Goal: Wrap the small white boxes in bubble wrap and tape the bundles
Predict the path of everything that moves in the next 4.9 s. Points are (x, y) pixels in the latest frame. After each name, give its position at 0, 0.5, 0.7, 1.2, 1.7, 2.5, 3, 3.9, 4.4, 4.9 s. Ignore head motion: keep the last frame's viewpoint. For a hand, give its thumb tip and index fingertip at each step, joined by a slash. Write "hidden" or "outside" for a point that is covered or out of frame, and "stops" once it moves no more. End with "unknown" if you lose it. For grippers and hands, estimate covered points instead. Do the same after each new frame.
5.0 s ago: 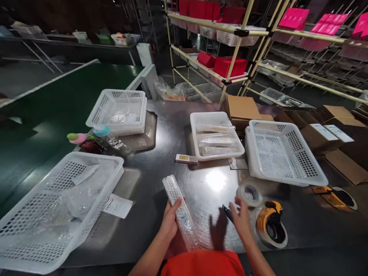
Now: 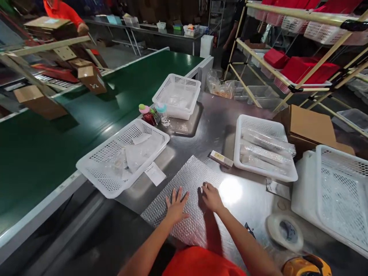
small white box: (221, 159) (209, 167) (204, 170) (197, 173) (197, 173) stops
bubble wrap sheet: (184, 203) (183, 200) (182, 203) (181, 204) (181, 205) (178, 200) (177, 186) (179, 203) (176, 203) (181, 202)
left hand: (187, 215)/(188, 192) (189, 223)/(187, 192) (190, 223)/(188, 192) (192, 223)/(190, 192) (192, 223)/(189, 192) (194, 203)/(191, 189) (201, 171)/(200, 176) (199, 174)/(200, 180) (194, 187)/(196, 184) (191, 197)/(190, 185)

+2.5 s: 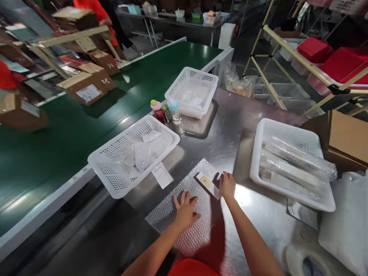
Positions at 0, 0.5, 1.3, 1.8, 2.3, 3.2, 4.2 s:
bubble wrap sheet: (184, 209) (184, 192) (184, 212) (181, 212) (186, 210) (183, 207) (180, 215)
left hand: (201, 216)/(198, 198) (211, 179)/(209, 185) (208, 183)/(209, 190) (202, 197)/(204, 193) (197, 207)/(197, 193) (204, 189)/(206, 194) (206, 185)/(205, 191)
right hand: (221, 179)/(222, 174) (218, 177)/(216, 180) (211, 195)/(207, 188) (214, 185)/(212, 181) (210, 188)/(210, 181) (223, 177)/(223, 175) (213, 187)/(211, 184)

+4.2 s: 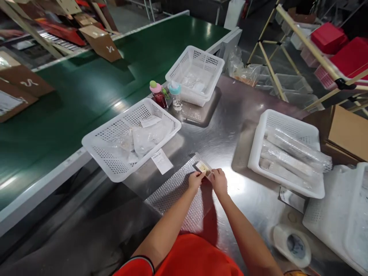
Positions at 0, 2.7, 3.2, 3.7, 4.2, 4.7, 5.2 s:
small white box: (205, 171) hidden (194, 177) (188, 181) (215, 173) (213, 174) (214, 179)
bubble wrap sheet: (179, 198) hidden (169, 207) (168, 207) (182, 202) (180, 206) (183, 205)

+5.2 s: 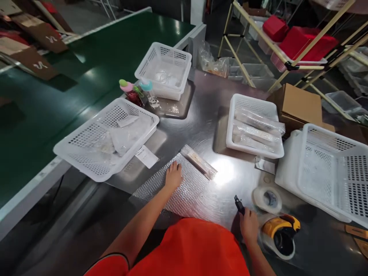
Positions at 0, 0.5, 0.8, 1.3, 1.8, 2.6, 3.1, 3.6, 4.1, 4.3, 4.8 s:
small white box: (199, 163) (199, 163) (199, 163) (199, 163) (199, 163) (198, 161) (197, 164) (189, 170) stops
bubble wrap sheet: (173, 188) (170, 192) (167, 190) (169, 191) (170, 189) (74, 258) hidden hidden hidden hidden hidden
black utility knife: (240, 207) (183, 164) (180, 160) (181, 162) (238, 212) (245, 220) (250, 226) stops
yellow tape dispenser: (280, 234) (280, 234) (280, 234) (280, 234) (280, 234) (280, 234) (280, 234) (280, 234) (283, 236) (282, 236) (192, 188)
left hand: (180, 177)/(180, 165) (178, 178)/(179, 161) (177, 178)/(179, 162) (177, 178)/(179, 162) (179, 179)/(178, 163) (175, 177)/(175, 170) (191, 164)/(192, 166) (189, 168)/(189, 171) (184, 178)/(190, 176) (186, 176)/(188, 176) (187, 177)/(188, 179)
right hand: (242, 212)/(245, 209) (186, 167)/(186, 167) (184, 165)/(185, 165) (185, 165)/(184, 165) (238, 214)/(242, 207) (200, 169)/(200, 163) (200, 171)/(200, 166) (187, 181)/(187, 176) (267, 226)/(274, 236) (275, 233)/(277, 242) (198, 189)/(197, 193)

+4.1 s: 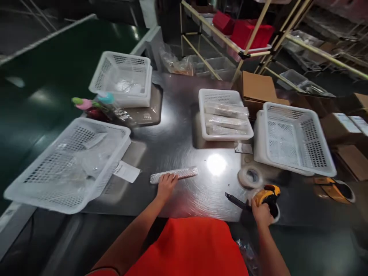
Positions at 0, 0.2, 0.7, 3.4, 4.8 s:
small white box: (175, 176) (175, 175) (175, 173) (166, 202) hidden
yellow tape dispenser: (267, 201) (266, 201) (174, 185) (201, 212) (203, 212)
left hand: (172, 180)/(177, 177) (173, 177)/(176, 177) (175, 178)/(176, 180) (171, 189)/(173, 191) unknown
right hand: (255, 198)/(262, 204) (262, 201)/(266, 208) (184, 186)/(185, 189) (216, 212)/(228, 212) (215, 211)/(228, 208)

